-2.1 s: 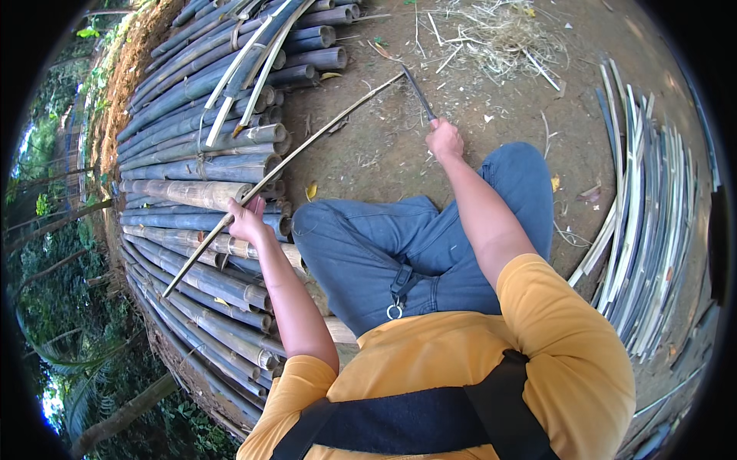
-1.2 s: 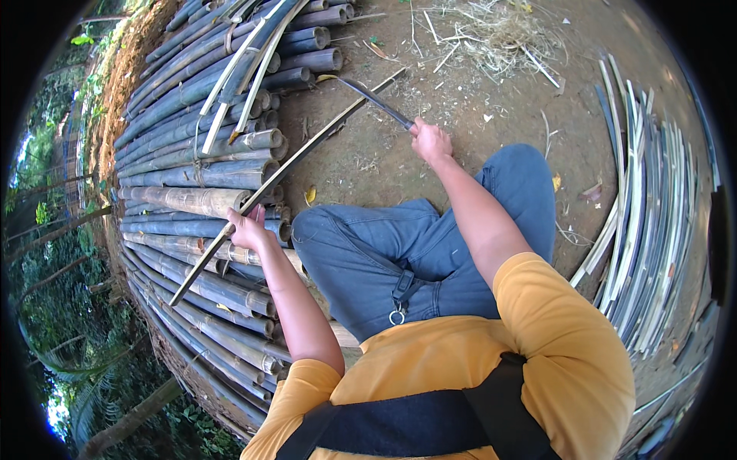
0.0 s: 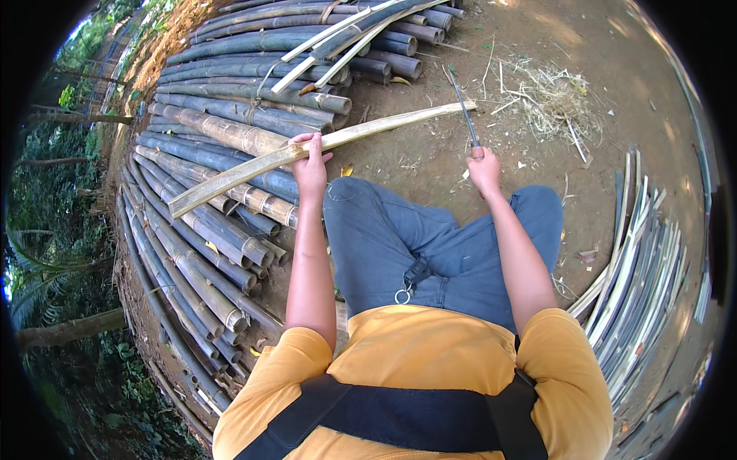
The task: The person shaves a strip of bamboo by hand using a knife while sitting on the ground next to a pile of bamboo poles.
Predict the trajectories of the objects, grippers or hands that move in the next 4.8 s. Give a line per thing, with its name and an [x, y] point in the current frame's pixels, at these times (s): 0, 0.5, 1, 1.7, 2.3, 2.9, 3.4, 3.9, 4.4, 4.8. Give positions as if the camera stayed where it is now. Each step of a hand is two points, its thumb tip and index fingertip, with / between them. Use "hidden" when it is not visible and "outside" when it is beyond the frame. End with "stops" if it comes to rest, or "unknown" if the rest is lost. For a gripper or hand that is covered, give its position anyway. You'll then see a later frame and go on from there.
long pale bamboo strip: [334, 139] [348, 129] [328, 146] [333, 108] [373, 146] [374, 152] [374, 149] [377, 155] stops
long knife with wooden handle: [465, 112] [446, 136] [431, 139] [475, 129] [425, 152] [390, 169] [391, 166] [416, 149] [421, 144] [416, 143]
left hand: [315, 136]/[311, 135] [333, 124]/[321, 118] [258, 160]/[266, 153] [208, 84]/[230, 104] [290, 153]/[303, 169] [291, 168]/[303, 181] [299, 162]/[312, 176] [307, 160]/[326, 175] [311, 153]/[335, 166] [315, 157]/[339, 171]
right hand: [470, 159]/[476, 159] [458, 191]/[465, 191] [449, 193]/[455, 191] [482, 185]/[490, 188] [449, 207]/[457, 202] [434, 206]/[439, 199] [438, 204]/[445, 199] [456, 195]/[463, 187] stops

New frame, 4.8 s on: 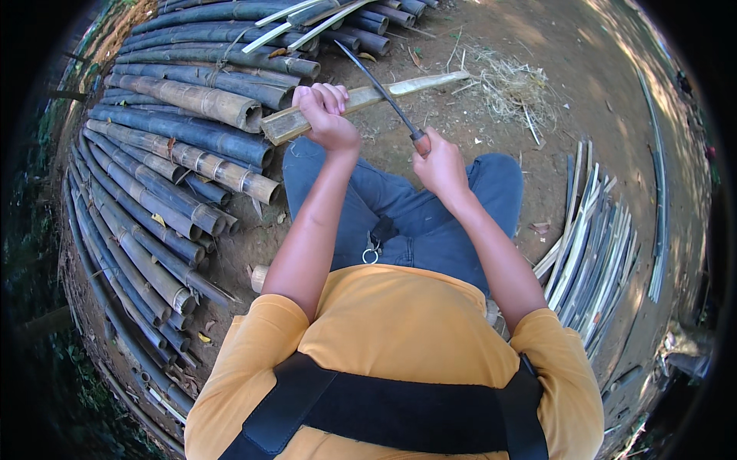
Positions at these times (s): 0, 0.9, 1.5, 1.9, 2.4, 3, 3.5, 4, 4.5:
long pale bamboo strip: [368, 95] [369, 87] [356, 84] [355, 79] [356, 82] [360, 58] [350, 78] [348, 97] [350, 94]
long knife with wooden handle: [389, 99] [433, 91] [420, 91] [442, 92] [425, 92] [434, 87] [418, 93] [384, 104] [391, 102]
left hand: [301, 89]/[321, 106] [283, 91]/[296, 112] [261, 94]/[274, 110] [255, 88]/[269, 100] [263, 87]/[275, 104] [272, 46]/[288, 61] [284, 71]/[269, 80] [294, 107]/[287, 110] [290, 105]/[285, 112]
right hand: [420, 150]/[426, 144] [445, 129]/[450, 129] [442, 130]/[444, 128] [454, 129]/[457, 129] [442, 128]/[444, 129] [452, 132]/[457, 132] [439, 129]/[444, 134] [420, 145]/[424, 145] [428, 138]/[432, 138]

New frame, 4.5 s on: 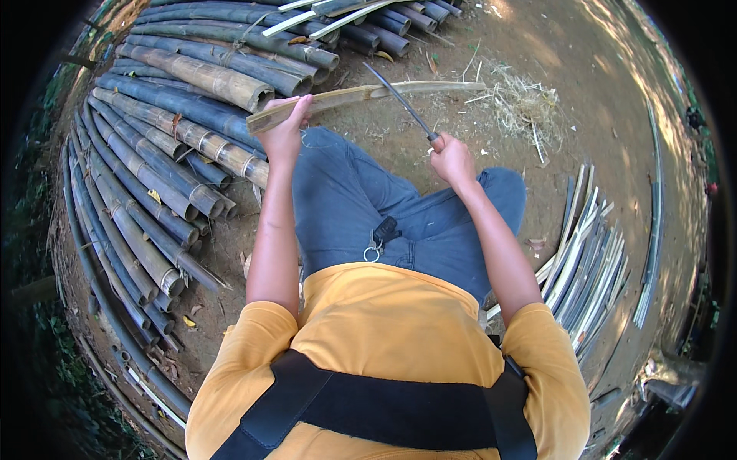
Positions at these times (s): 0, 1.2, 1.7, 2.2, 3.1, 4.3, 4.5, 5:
long pale bamboo strip: [368, 92] [368, 89] [363, 88] [361, 87] [360, 79] [379, 66] [382, 66] [386, 51]
long knife with wooden handle: [405, 105] [431, 94] [420, 95] [432, 97] [434, 94] [449, 98] [445, 90] [446, 89]
left hand: [308, 95]/[301, 101] [298, 94]/[288, 99] [285, 98]/[277, 101] [279, 96]/[272, 99] [284, 94]/[281, 88] [284, 46]/[284, 51] [292, 47]/[297, 45] [308, 19]/[295, 30]
right hand: [438, 145]/[441, 145] [444, 126]/[446, 128] [444, 127]/[446, 128] [456, 130]/[458, 132] [460, 127]/[460, 129] [467, 129]/[467, 135] [460, 140]/[463, 142] [458, 140]/[465, 142]

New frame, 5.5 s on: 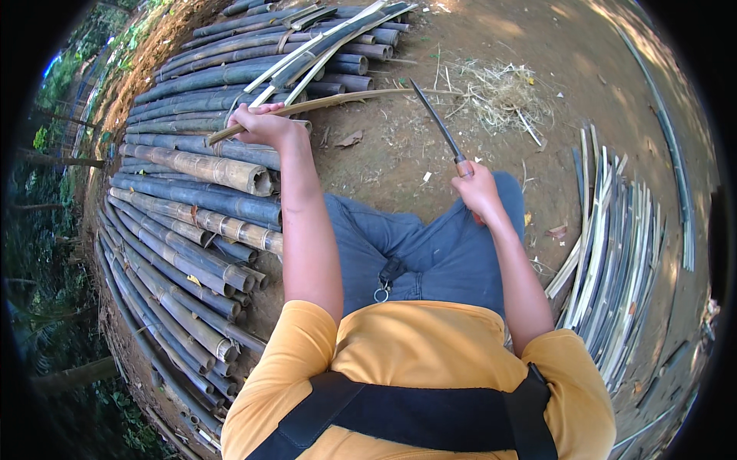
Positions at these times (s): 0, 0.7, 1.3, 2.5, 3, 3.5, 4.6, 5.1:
long pale bamboo strip: [339, 99] [328, 134] [327, 133] [327, 141] [327, 138] [335, 133] stops
long knife with wooden handle: [441, 127] [365, 139] [379, 129] [364, 143] [382, 138] [409, 121] [404, 119] [413, 116]
left hand: [242, 108]/[241, 111] [243, 159]/[254, 161] [241, 158]/[252, 157] [243, 173]/[252, 176] [240, 169]/[249, 173] stops
right hand: [456, 179]/[464, 180] [402, 178]/[406, 173] [406, 167]/[410, 165] [397, 173]/[401, 171] [414, 169]/[416, 165] [431, 156]/[432, 156] [426, 149]/[429, 149] unknown

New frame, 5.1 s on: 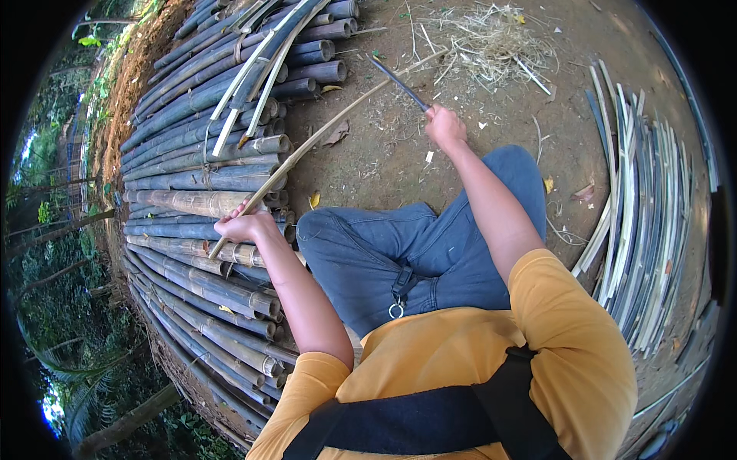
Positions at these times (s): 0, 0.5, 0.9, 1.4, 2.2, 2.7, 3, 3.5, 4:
long knife with wooden handle: [395, 95] [404, 88] [422, 85] [402, 87] [408, 86] [406, 94] [432, 80] [413, 89] [407, 87]

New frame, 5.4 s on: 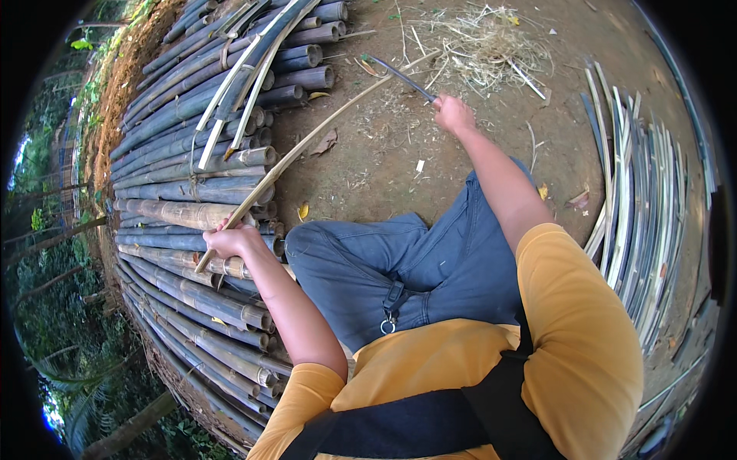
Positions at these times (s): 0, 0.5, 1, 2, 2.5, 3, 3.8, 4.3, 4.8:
long pale bamboo strip: [293, 154] [294, 157] [295, 153] [293, 161] [292, 163] [290, 165] [291, 164] [270, 173] [280, 210]
long knife with wooden handle: [407, 80] [384, 93] [438, 74] [396, 95] [418, 84] [445, 78] [453, 77] [433, 61] [403, 99]
left hand: [206, 229]/[217, 230] [204, 223]/[216, 223] [207, 224]/[216, 222] [196, 230]/[222, 222] [197, 231]/[217, 228] [196, 231]/[217, 229] [197, 229]/[218, 224] [189, 237]/[195, 232] [220, 257]/[226, 251]
right hand: [439, 106]/[441, 103] [424, 116]/[426, 110] [449, 97]/[457, 99] [435, 111]/[434, 107] [444, 105]/[445, 102] [464, 99]/[465, 99] [465, 97]/[472, 101] [472, 97]/[477, 98] [441, 130]/[445, 128]

